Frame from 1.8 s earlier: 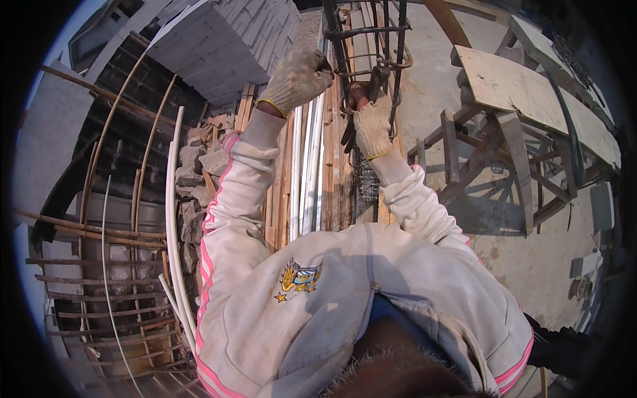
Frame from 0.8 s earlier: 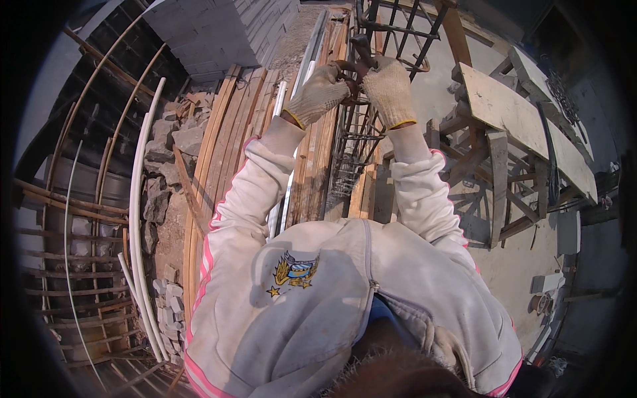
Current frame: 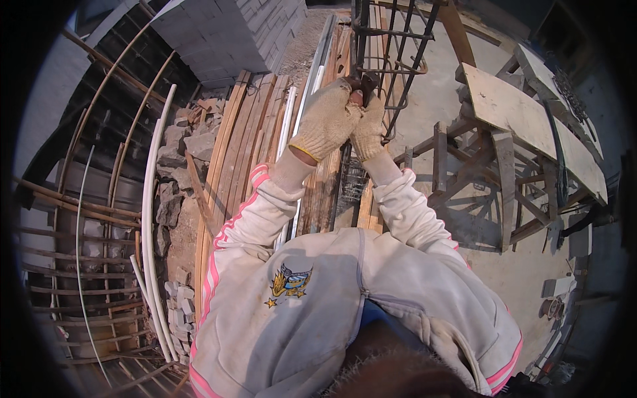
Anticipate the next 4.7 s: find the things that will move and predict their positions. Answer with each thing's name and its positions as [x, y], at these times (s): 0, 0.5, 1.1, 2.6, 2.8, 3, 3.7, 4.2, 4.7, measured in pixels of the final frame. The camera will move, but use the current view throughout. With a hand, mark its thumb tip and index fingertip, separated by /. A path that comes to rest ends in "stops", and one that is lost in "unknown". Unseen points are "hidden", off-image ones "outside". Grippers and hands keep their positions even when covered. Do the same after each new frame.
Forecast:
steel pincers with orange and black handles: [367, 90] [376, 170] [346, 137] [357, 119] [332, 127] [326, 116] [357, 124] [350, 116] [343, 129]
left hand: [362, 99]/[356, 95] [357, 88]/[358, 82] [343, 85]/[340, 76] [360, 88]/[362, 98] [335, 112]/[332, 110] [339, 113]/[334, 111] [358, 99]/[359, 101] [367, 99]/[351, 102] [355, 103]/[350, 104]
right hand: [351, 98]/[346, 94] [369, 164]/[360, 162] [346, 130]/[348, 126] [345, 130]/[347, 133] [322, 154]/[324, 136] [314, 147]/[313, 136] [353, 154]/[350, 158] [345, 151]/[341, 143] [336, 154]/[339, 136]

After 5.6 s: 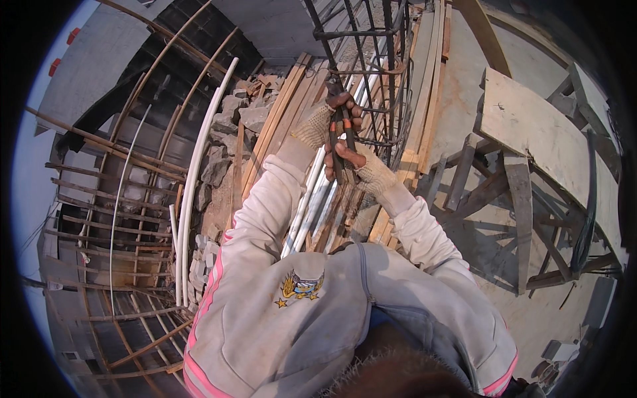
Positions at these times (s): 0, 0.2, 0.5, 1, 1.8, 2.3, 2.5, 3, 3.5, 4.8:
steel pincers with orange and black handles: [338, 119] [343, 125] [341, 120] [332, 113] [337, 113] [334, 125] [332, 131] [335, 125] [365, 129] [446, 166]
left hand: [346, 96]/[350, 103] [343, 94]/[342, 107] [342, 98]/[340, 108] [343, 108]/[338, 108] [343, 106]/[343, 108] [348, 96]/[350, 105] [339, 105]/[343, 111] [340, 96]/[344, 102] [362, 112]/[355, 101] [441, 130]/[441, 128]
right hand: [339, 145]/[330, 151] [339, 150]/[337, 158] [322, 161]/[334, 166] [331, 154]/[338, 142] [324, 149]/[324, 141] [327, 155]/[332, 165] [324, 158]/[321, 155] [330, 156]/[326, 158] [355, 159]/[355, 141] [439, 171]/[426, 165]

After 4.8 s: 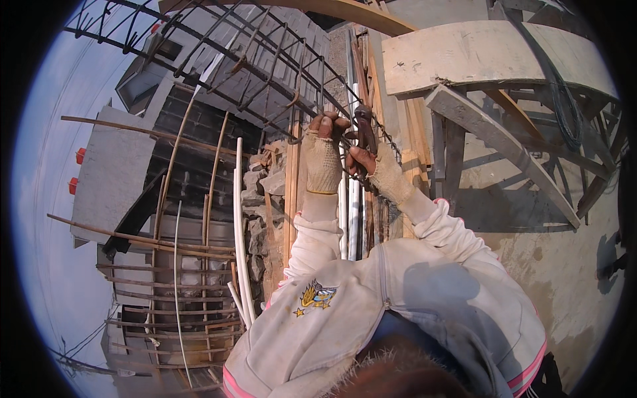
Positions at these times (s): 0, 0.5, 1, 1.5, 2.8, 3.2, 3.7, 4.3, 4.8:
steel pincers with orange and black handles: [364, 141] [376, 131] [383, 101] [375, 104] [325, 90] [325, 88] [317, 93] [319, 89] [324, 93]
thin tie wire: hidden hidden [352, 93] [346, 102] [307, 100] [306, 103] [300, 106] [295, 93] [305, 99]
left hand: [329, 119]/[336, 117] [328, 117]/[337, 113] [297, 96]/[311, 104] [297, 101]/[317, 108] [290, 119]/[290, 114] [294, 121]/[294, 118] [300, 112]/[296, 108] [280, 94]/[280, 88] [303, 102]/[299, 95]
right hand: [354, 147]/[351, 150] [363, 140]/[365, 145] [368, 111]/[373, 112] [363, 113]/[369, 113] [314, 96]/[318, 96] [315, 100]/[320, 102] [307, 105]/[309, 104] [299, 86]/[311, 96] [309, 93]/[316, 101]

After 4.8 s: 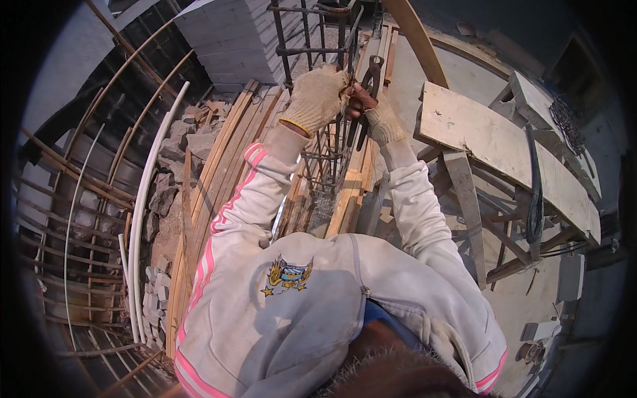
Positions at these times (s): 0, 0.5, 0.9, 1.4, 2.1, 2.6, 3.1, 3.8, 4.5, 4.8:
steel pincers with orange and black handles: [367, 95] [361, 90] [362, 88] [361, 86] [364, 91] [356, 91] [358, 88] [376, 104] [367, 85] [364, 82]
thin tie wire: [347, 88] [343, 88] [343, 91] [339, 83] [342, 81] [337, 77] [341, 84] [350, 90] [349, 85] [351, 81]
left hand: [347, 90]/[345, 80] [332, 101]/[334, 96] [343, 93]/[340, 89] [331, 69]/[323, 68] [330, 78]/[329, 74] [332, 73]/[329, 77] [339, 87]/[328, 83] [329, 85]/[333, 74] [341, 86]/[347, 74] [342, 86]/[344, 81]
right hand: [354, 85]/[351, 95] [345, 87]/[344, 90] [346, 93]/[341, 94] [346, 76]/[342, 89] [346, 73]/[347, 85] [342, 73]/[347, 86] [343, 78]/[340, 89] [357, 98]/[360, 105] [350, 97]/[356, 91] [365, 82]/[356, 69]

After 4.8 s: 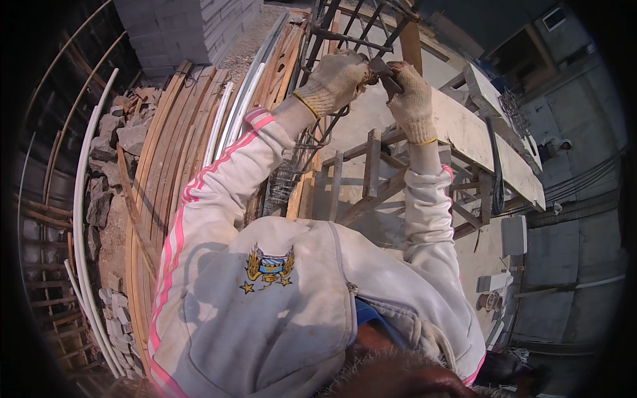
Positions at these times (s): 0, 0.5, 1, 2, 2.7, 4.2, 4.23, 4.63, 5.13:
steel pincers with orange and black handles: [390, 82] [401, 73] [396, 77] [393, 98] [406, 77] [408, 86] [409, 88] [414, 89] [408, 116]
left hand: [362, 80]/[365, 75] [368, 79]/[368, 71] [365, 87]/[377, 76] [368, 84]/[366, 70] [368, 88]/[354, 80] [358, 87]/[359, 83] [358, 88]/[359, 84] [360, 90]/[359, 81] [359, 89]/[353, 83]
right hand: [390, 81]/[385, 67] [385, 70]/[380, 73] [380, 70]/[375, 77] [381, 90]/[376, 95] [418, 92]/[413, 76] [425, 104]/[417, 87] [426, 106]/[419, 89] [424, 98]/[429, 98] [409, 125]/[410, 119]

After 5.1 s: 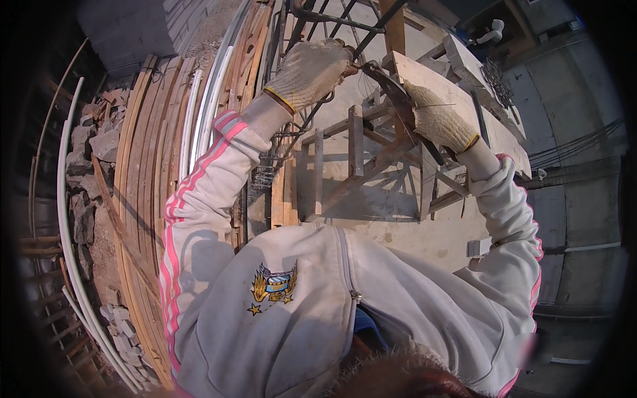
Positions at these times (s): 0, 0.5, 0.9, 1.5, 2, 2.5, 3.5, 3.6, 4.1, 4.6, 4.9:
steel pincers with orange and black handles: [398, 98] [383, 104] [376, 109] [387, 94] [370, 101] [388, 108] [397, 84] [396, 80] [380, 48] [387, 59] [394, 94]
thin tie wire: [360, 67] [360, 68] [355, 66] [354, 62] [349, 63] [358, 64] [353, 63] [352, 62] [338, 60] [339, 56] [362, 60]
left hand: [344, 71]/[337, 65] [340, 72]/[336, 63] [346, 66]/[327, 60] [333, 60]/[320, 54] [341, 59]/[320, 57] [350, 61]/[328, 60] [337, 68]/[325, 59] [340, 68]/[325, 59] [336, 66]/[311, 63] [316, 67]/[306, 59] [350, 62]/[325, 51]
right hand: [400, 108]/[400, 100] [373, 116]/[380, 111] [362, 120]/[370, 118] [387, 115]/[386, 98] [376, 126]/[379, 106] [388, 128]/[390, 115] [415, 108]/[416, 82] [413, 100]/[413, 78] [391, 49]/[391, 42] [407, 64]/[404, 57] [404, 114]/[393, 110]

